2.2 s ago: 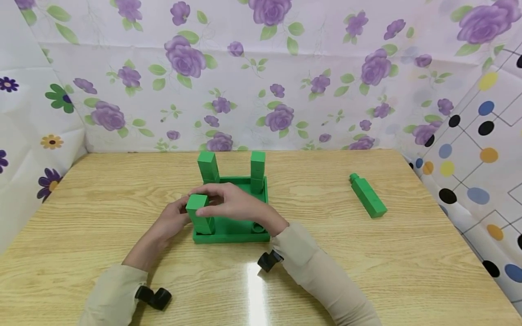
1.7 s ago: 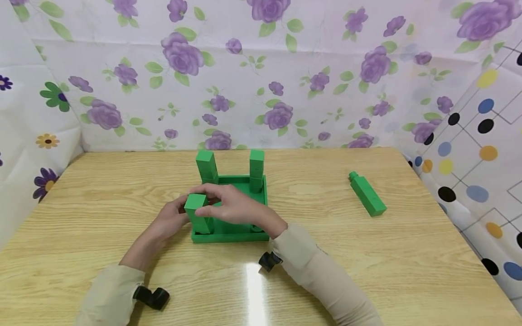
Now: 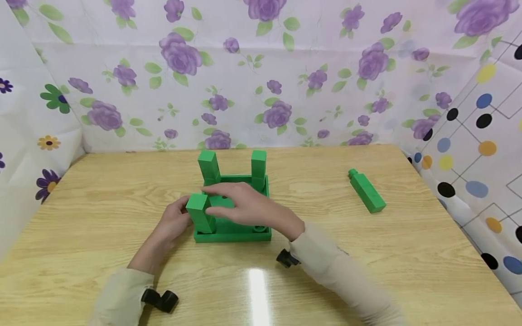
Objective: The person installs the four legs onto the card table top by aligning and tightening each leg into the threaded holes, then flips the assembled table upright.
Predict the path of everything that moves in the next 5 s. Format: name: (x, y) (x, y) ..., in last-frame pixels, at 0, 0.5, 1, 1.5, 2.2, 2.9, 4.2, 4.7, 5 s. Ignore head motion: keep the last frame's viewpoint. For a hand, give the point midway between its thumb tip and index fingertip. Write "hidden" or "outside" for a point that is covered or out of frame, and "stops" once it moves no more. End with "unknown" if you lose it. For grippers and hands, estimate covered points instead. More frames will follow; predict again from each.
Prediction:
green square table leg: (368, 191) (368, 191) (368, 191) (364, 191) (365, 189) (360, 176) (301, 186) (275, 195) (265, 200)
right hand: (204, 199) (287, 183) (354, 179) (365, 189) (364, 191) (363, 177) (299, 171) (267, 179) (258, 184)

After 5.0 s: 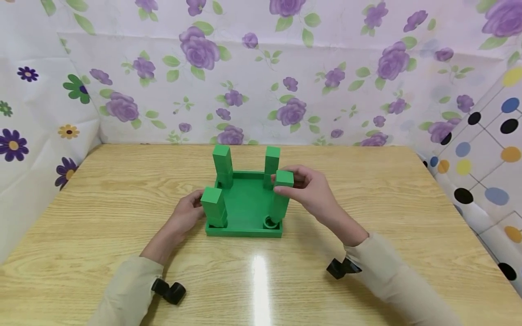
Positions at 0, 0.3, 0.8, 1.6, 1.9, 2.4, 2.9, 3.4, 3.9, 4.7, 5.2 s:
green square table leg: (281, 197) (273, 201) (271, 205) stops
right hand: (272, 181) (264, 188) (261, 192) (263, 197) (263, 200) (269, 200) (268, 200) (266, 194) (264, 197) stops

